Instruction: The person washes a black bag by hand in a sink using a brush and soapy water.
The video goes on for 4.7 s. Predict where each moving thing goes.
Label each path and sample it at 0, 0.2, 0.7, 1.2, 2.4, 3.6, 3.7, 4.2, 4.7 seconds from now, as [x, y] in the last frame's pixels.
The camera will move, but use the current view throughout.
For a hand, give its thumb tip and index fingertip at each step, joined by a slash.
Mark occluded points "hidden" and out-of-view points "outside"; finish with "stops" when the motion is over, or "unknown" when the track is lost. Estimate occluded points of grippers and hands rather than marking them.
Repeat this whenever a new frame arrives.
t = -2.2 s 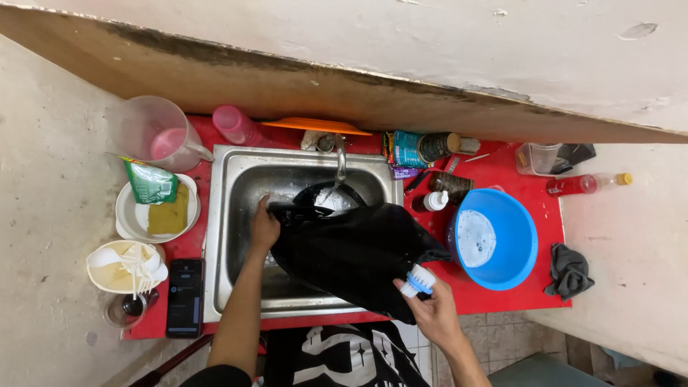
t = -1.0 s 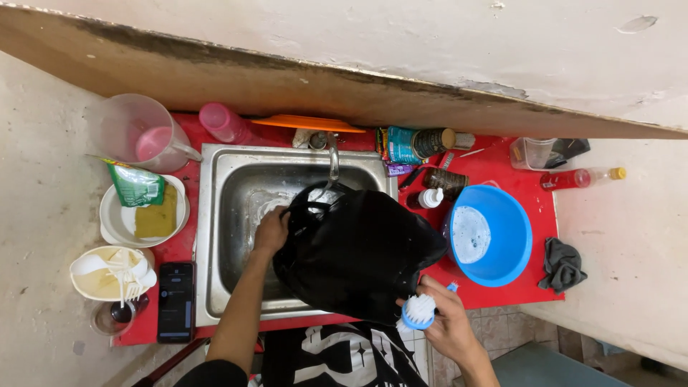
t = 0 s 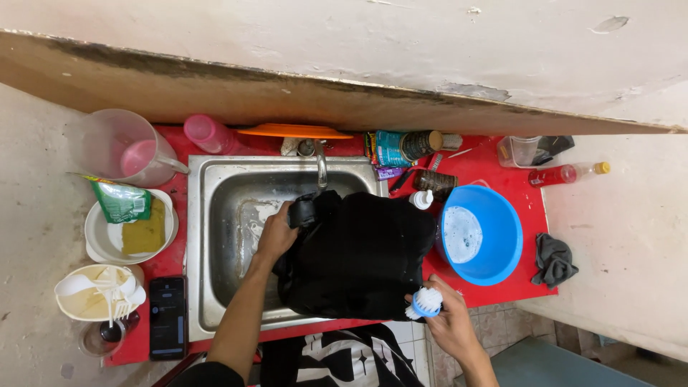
black bag with white lettering: [355, 256] [354, 252] [328, 241] [323, 232] [307, 230] [311, 238] [313, 237] [318, 223] [321, 222]
blue scrub brush with white bristles: [431, 301] [433, 301] [381, 281] [328, 263] [347, 239] [388, 225] [396, 231] [397, 200] [398, 193]
left hand: [296, 224]/[298, 206] [290, 222]/[290, 203] [319, 222]/[320, 204] [324, 209]/[324, 199] [265, 198]/[269, 186] [245, 261]/[253, 237] [241, 252]/[237, 231] [290, 268]/[253, 237] [316, 261]/[285, 224]
right hand: [408, 302]/[419, 303] [410, 301]/[425, 307] [365, 284]/[367, 285] [306, 272]/[306, 251] [326, 242]/[329, 230] [370, 218]/[374, 214] [374, 221]/[376, 216] [390, 200]/[390, 199] [393, 195]/[393, 191]

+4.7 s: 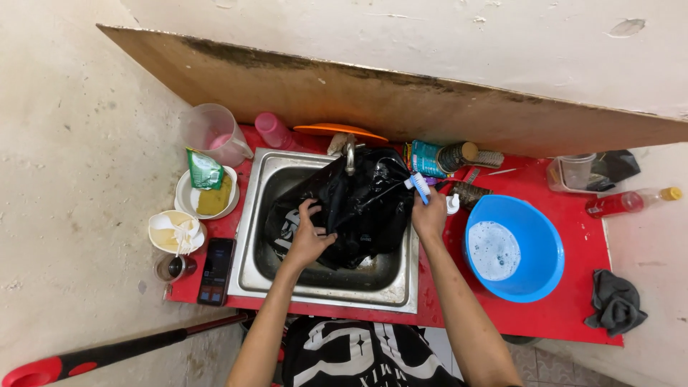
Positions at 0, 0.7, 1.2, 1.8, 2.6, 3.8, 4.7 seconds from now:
blue scrub brush with white bristles: [424, 195] [366, 219] [376, 228] [361, 222] [415, 235] [409, 227] [392, 240]
left hand: [335, 236]/[315, 201] [346, 235]/[335, 202] [356, 232]/[342, 203] [328, 185]/[321, 192] [281, 188]/[279, 186] [327, 209]/[325, 202] [341, 183]/[338, 177]
right hand: [418, 195]/[419, 193] [354, 218]/[357, 211] [361, 206]/[361, 216] [342, 205]/[346, 213] [395, 222]/[395, 210] [393, 223]/[402, 216] [381, 235]/[382, 231]

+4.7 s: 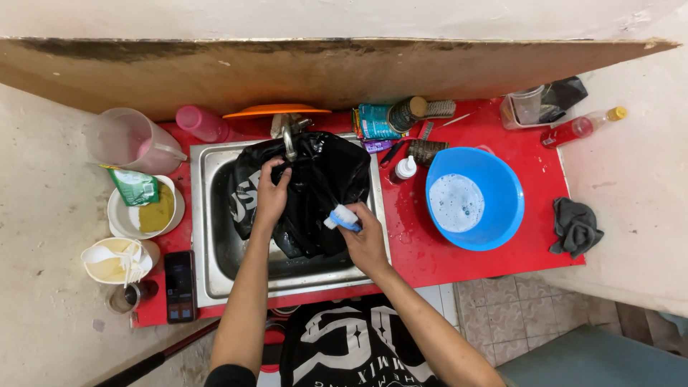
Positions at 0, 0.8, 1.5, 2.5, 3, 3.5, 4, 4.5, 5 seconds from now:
black bag with white lettering: [308, 193] [318, 209] [317, 216] [326, 210] [324, 211] [318, 210] [310, 211] [325, 210] [307, 208]
blue scrub brush with white bristles: [349, 224] [360, 267] [356, 201] [374, 171] [382, 173] [350, 188] [352, 186] [492, 200] [481, 226]
left hand: [288, 170]/[284, 164] [317, 177]/[310, 171] [308, 191]/[300, 192] [282, 202]/[286, 202] [312, 219]/[301, 217] [291, 213]/[303, 213] [275, 215]/[283, 212] [275, 208]/[263, 201] [286, 184]/[277, 174]
right hand: [338, 220]/[338, 216] [338, 264]/[345, 258] [317, 202]/[337, 157] [348, 170]/[357, 170] [356, 165]/[364, 166] [333, 181]/[333, 168] [334, 191]/[332, 175] [467, 188]/[481, 173] [320, 218]/[327, 167]

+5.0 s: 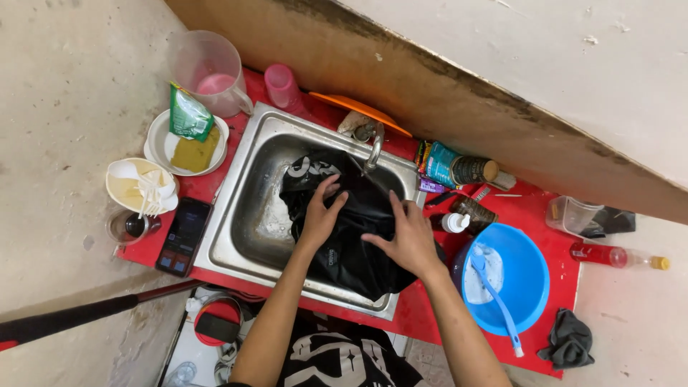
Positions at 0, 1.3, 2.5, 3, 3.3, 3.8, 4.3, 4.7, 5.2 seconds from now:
black bag with white lettering: [355, 224] [421, 237] [448, 214] [428, 206] [429, 202] [433, 222] [426, 215] [409, 225] [362, 250]
left hand: [348, 192]/[338, 175] [320, 193]/[337, 192] [287, 250]/[304, 245] [288, 248]/[304, 242] [289, 236]/[304, 231] [302, 232]/[320, 213] [353, 222]/[336, 199] [342, 234]/[328, 206] [288, 202]/[325, 198]
right hand: [364, 239]/[391, 193] [510, 242]/[486, 229] unknown

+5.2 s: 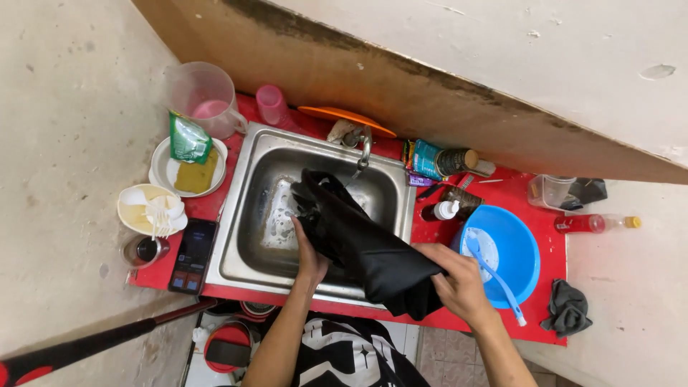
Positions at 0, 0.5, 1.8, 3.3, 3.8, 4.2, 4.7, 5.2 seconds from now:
black bag with white lettering: [365, 245] [396, 224] [383, 227] [374, 226] [362, 235] [372, 237] [379, 232] [380, 227]
left hand: [290, 211]/[324, 204] [311, 194]/[323, 191] [317, 219]/[321, 212] [300, 190]/[285, 176] [320, 151]/[331, 151] [358, 139]/[364, 140] [321, 169]/[308, 169] [334, 170]/[341, 171]
right hand: [424, 257]/[411, 249] [464, 218]/[463, 201] [450, 222]/[450, 208] [435, 228]/[431, 218] [418, 256]/[414, 244] [428, 263]/[426, 249] [440, 243]/[438, 227] [446, 247]/[444, 230]

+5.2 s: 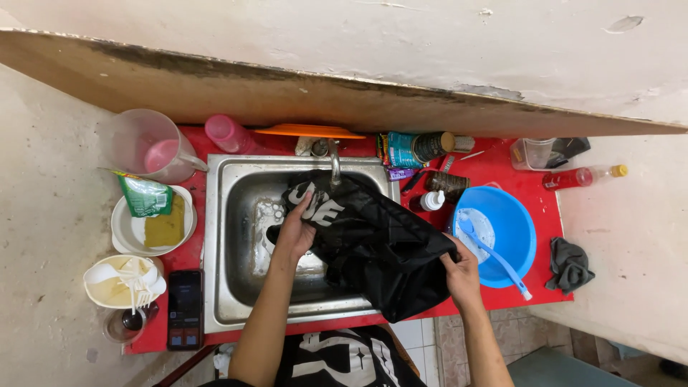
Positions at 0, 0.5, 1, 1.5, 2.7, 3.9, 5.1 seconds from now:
black bag with white lettering: [371, 242] [374, 239] [372, 235] [379, 236] [373, 240] [355, 237] [356, 235]
left hand: [311, 194]/[319, 191] [319, 200]/[325, 192] [332, 207]/[353, 203] [297, 211]/[309, 201] [317, 218]/[322, 214] [340, 235]/[331, 212] [342, 249]/[328, 223]
right hand: [441, 249]/[436, 232] [448, 240]/[445, 225] [409, 240]/[425, 218] [389, 237]/[391, 240] [370, 241]/[368, 241] [355, 242]/[347, 219] [379, 242]/[367, 235]

